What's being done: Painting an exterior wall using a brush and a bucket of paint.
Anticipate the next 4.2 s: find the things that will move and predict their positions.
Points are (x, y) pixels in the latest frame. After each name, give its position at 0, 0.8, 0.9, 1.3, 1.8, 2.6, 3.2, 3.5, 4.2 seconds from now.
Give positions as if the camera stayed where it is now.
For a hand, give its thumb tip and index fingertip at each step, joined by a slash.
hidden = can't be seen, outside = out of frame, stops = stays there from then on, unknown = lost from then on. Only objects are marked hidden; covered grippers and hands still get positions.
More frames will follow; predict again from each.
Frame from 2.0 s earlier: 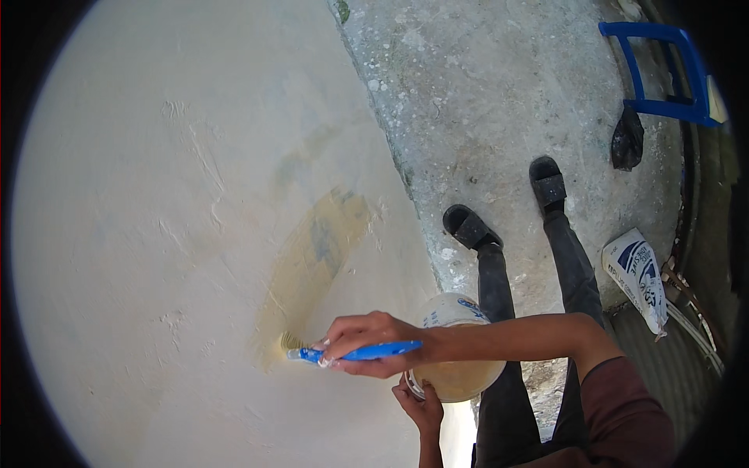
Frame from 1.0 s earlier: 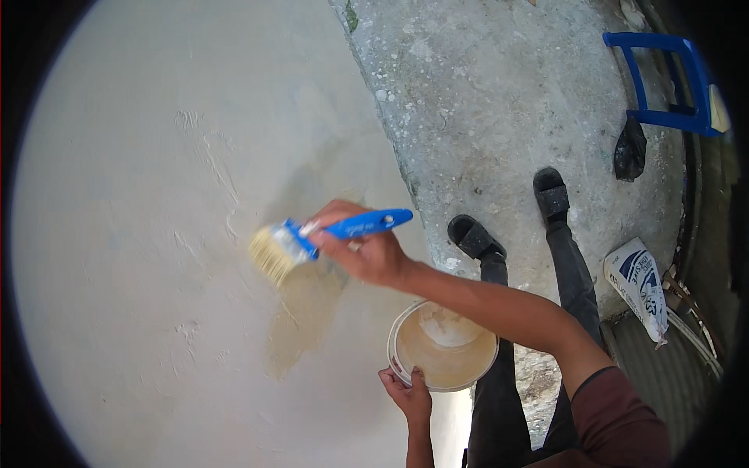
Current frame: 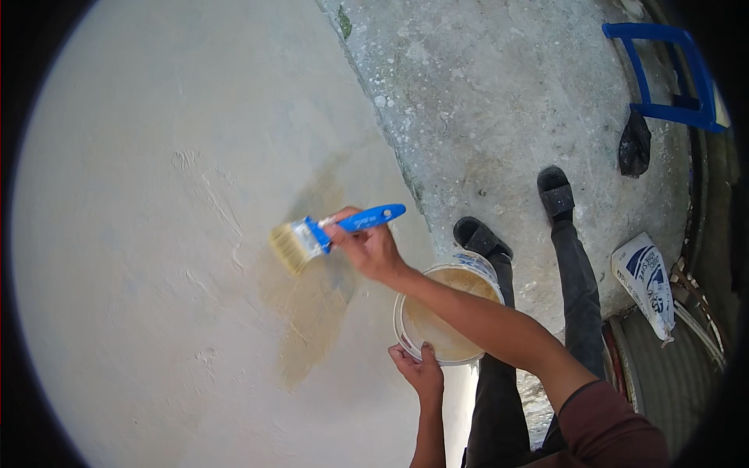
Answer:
blue-handled paintbrush: (335, 230) (286, 283) (306, 236) (373, 167) (322, 299) (348, 273) (402, 198) (375, 246) (407, 217)
white paint bucket: (449, 310) (451, 294) (452, 294) (442, 302) (453, 298) (446, 290) (452, 300) (454, 302) (460, 307)
left hand: (427, 344)/(412, 345) (430, 332)/(414, 333) (428, 330)/(412, 330) (423, 333)/(408, 334) (431, 333)/(411, 330) (422, 327)/(402, 320) (435, 331)/(422, 332) (431, 334)/(416, 335) (440, 336)/(428, 335)
right hand: (329, 233)/(327, 230) (277, 292)/(271, 283) (301, 243)/(297, 235) (364, 169)/(366, 168) (309, 308)/(304, 299) (341, 276)/(339, 271) (392, 202)/(393, 201) (362, 255)/(362, 250) (397, 220)/(398, 218)

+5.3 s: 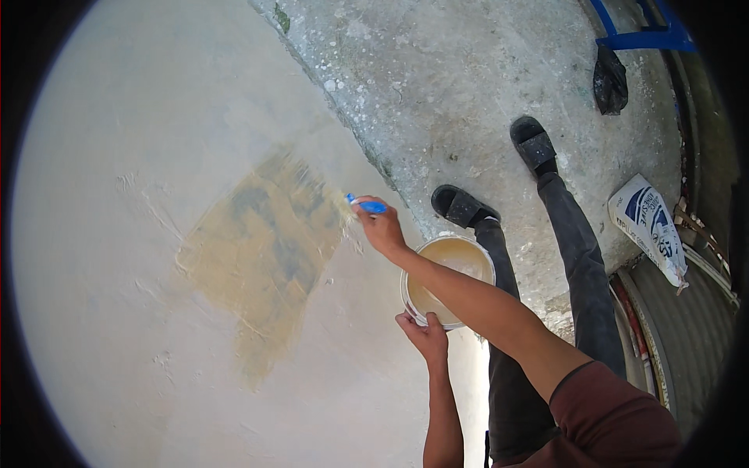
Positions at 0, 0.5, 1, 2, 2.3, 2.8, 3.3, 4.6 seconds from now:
blue-handled paintbrush: (362, 205) (307, 384) (432, 314) (539, 414) (537, 425) (532, 441) (547, 444) (564, 459)
white paint bucket: (447, 283) (440, 283) (474, 325) outside outside outside outside outside
left hand: (429, 315)/(415, 314) (423, 323)/(404, 321) (462, 362)/(445, 366) outside outside outside outside outside
right hand: (357, 206)/(361, 203) (301, 381)/(300, 371) (431, 316)/(424, 311) (538, 422)/(544, 407) (534, 432)/(539, 417) (537, 447)/(544, 431) (543, 451)/(554, 436) outside/(564, 449)

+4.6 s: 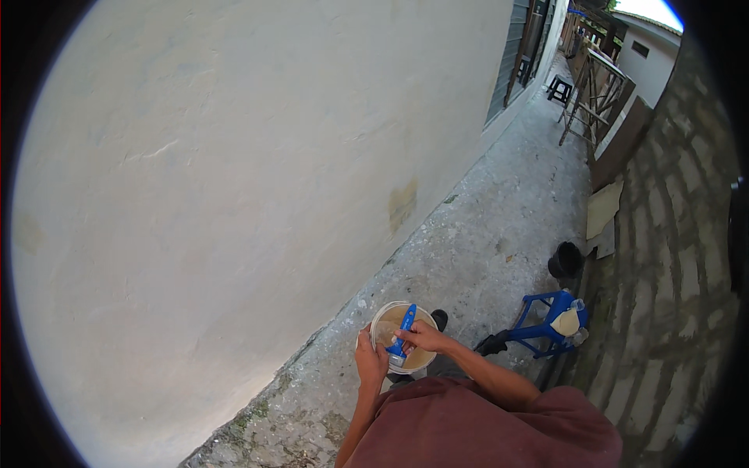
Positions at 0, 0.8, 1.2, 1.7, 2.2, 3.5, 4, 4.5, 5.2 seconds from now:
blue-handled paintbrush: (403, 333) (397, 327) (399, 327) (400, 325) (412, 313) (415, 321) (458, 281) (465, 227) (428, 221)
white paint bucket: (404, 337) (392, 329) (396, 330) (394, 326) (399, 325) (408, 326) (426, 293) (425, 260) (404, 259)
left hand: (376, 344)/(370, 325) (364, 337)/(358, 323) (369, 337)/(363, 324) (365, 338)/(361, 327) (370, 336)/(366, 326) (376, 325)/(374, 316) (399, 286)/(396, 280) (407, 255)/(403, 250) (390, 250)/(387, 244)
right hand: (396, 331)/(396, 341) (393, 323)/(391, 335) (395, 320)/(394, 332) (398, 317)/(397, 329) (411, 304)/(407, 312) (407, 326)/(418, 318) (461, 269)/(461, 282) (469, 227)/(466, 229) (428, 218)/(427, 219)

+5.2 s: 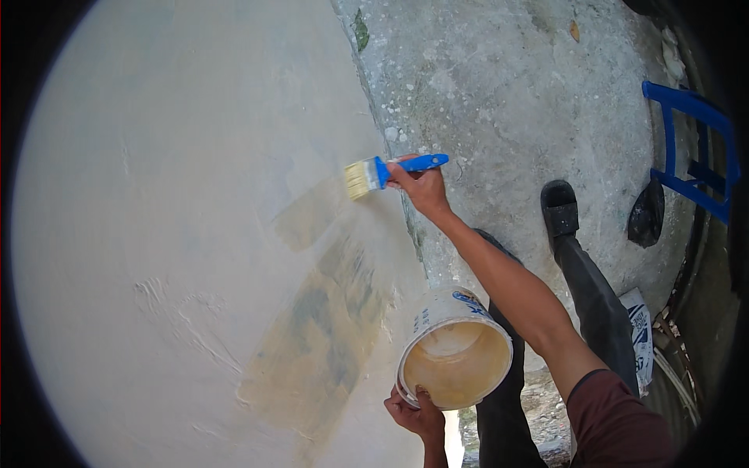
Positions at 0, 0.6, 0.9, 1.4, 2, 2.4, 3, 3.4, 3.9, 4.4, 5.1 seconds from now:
blue-handled paintbrush: (396, 171) (366, 183) (372, 165) (338, 202) (322, 254) (368, 178) (303, 303) (356, 142) (285, 203) (367, 133) (300, 120)
white paint bucket: (454, 351) (462, 340) (458, 336) (456, 342) (456, 316) (455, 302) (449, 288) (437, 273) (443, 266) (444, 275) (436, 254)
left hand: (422, 388)/(406, 394) (428, 374)/(409, 380) (425, 372)/(409, 376) (420, 373)/(404, 374) (425, 350)/(411, 344) (426, 336)/(411, 332) (416, 328)/(399, 325) (407, 312)/(392, 310) (403, 307)/(389, 308) (413, 311)/(398, 309) (403, 307)/(384, 304)
right hand: (389, 170)/(390, 167) (357, 191)/(357, 189) (365, 166)/(368, 164) (333, 209)/(332, 203) (322, 248)/(320, 243) (361, 185)/(360, 182) (301, 303)/(293, 289) (351, 147)/(350, 142) (276, 206)/(273, 193) (358, 136)/(361, 131) (287, 117)/(293, 122)

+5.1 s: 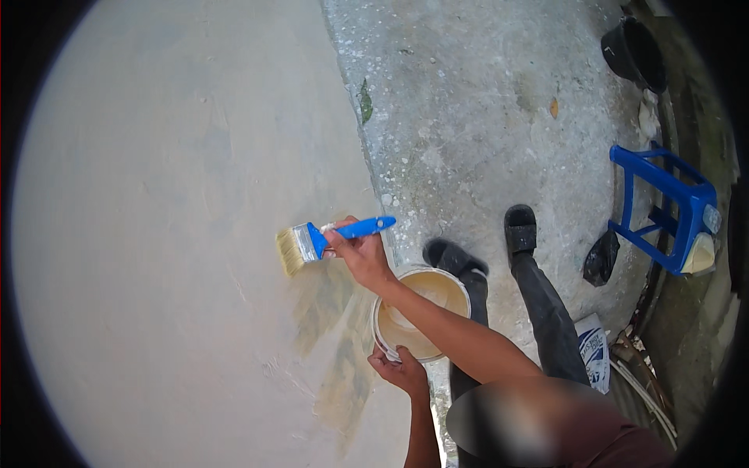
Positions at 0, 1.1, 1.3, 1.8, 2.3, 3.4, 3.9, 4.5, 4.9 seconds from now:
blue-handled paintbrush: (335, 235) (349, 216) (366, 198) (329, 283) (354, 220) (354, 248) (369, 208) (331, 230) (355, 173)
white paint bucket: (421, 312) (422, 282) (421, 284) (422, 286) (418, 289) (417, 292) (414, 290) (414, 291) (408, 265)
left hand: (400, 346)/(388, 345) (399, 310)/(388, 315) (399, 314)/(389, 314) (404, 313)/(385, 311) (395, 317)/(384, 318) (395, 321)/(385, 324) (396, 325)/(383, 323) (391, 326)/(377, 322) (387, 299)/(374, 301)
right hand: (327, 236)/(327, 233) (344, 212)/(344, 210) (360, 197)/(362, 195) (323, 286)/(318, 279) (352, 223)/(352, 217) (345, 248)/(347, 244) (361, 209)/(366, 206) (329, 225)/(328, 217) (346, 174)/(349, 174)

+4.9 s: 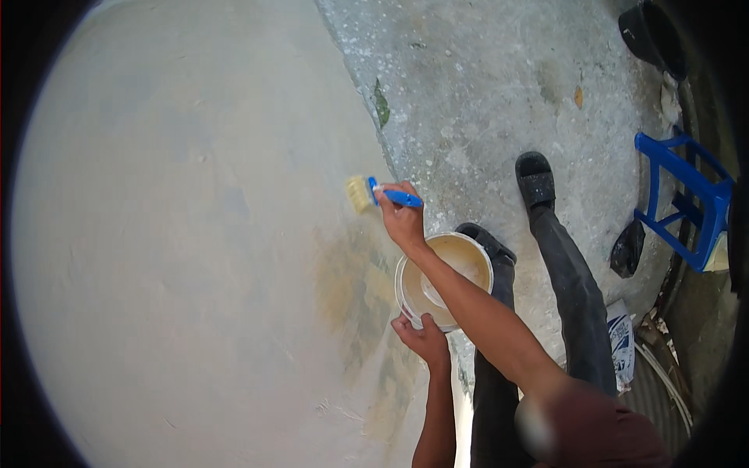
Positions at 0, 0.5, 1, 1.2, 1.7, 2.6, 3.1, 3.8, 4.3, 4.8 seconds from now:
blue-handled paintbrush: (385, 194) (363, 254) (402, 189) (374, 212) (373, 219) (382, 204) (363, 216) (389, 183) (345, 230) (463, 210)
white paint bucket: (445, 282) (456, 274) (456, 275) (452, 282) (450, 279) (455, 272) (462, 269) (457, 252) (459, 255) (478, 281)
left hand: (426, 316)/(413, 320) (432, 304)/(418, 312) (433, 308)/(421, 311) (429, 315)/(417, 319) (430, 310)/(417, 313) (430, 304)/(417, 300) (435, 295)/(421, 298) (426, 279)/(414, 277) (431, 285)/(411, 276) (448, 308)/(435, 294)
right hand: (377, 197)/(380, 195) (358, 249)/(355, 248) (390, 188)/(393, 185) (365, 212)/(367, 211) (368, 215)/(372, 212) (376, 201)/(378, 199) (347, 223)/(349, 220) (377, 185)/(379, 184) (337, 233)/(335, 231) (460, 207)/(458, 209)

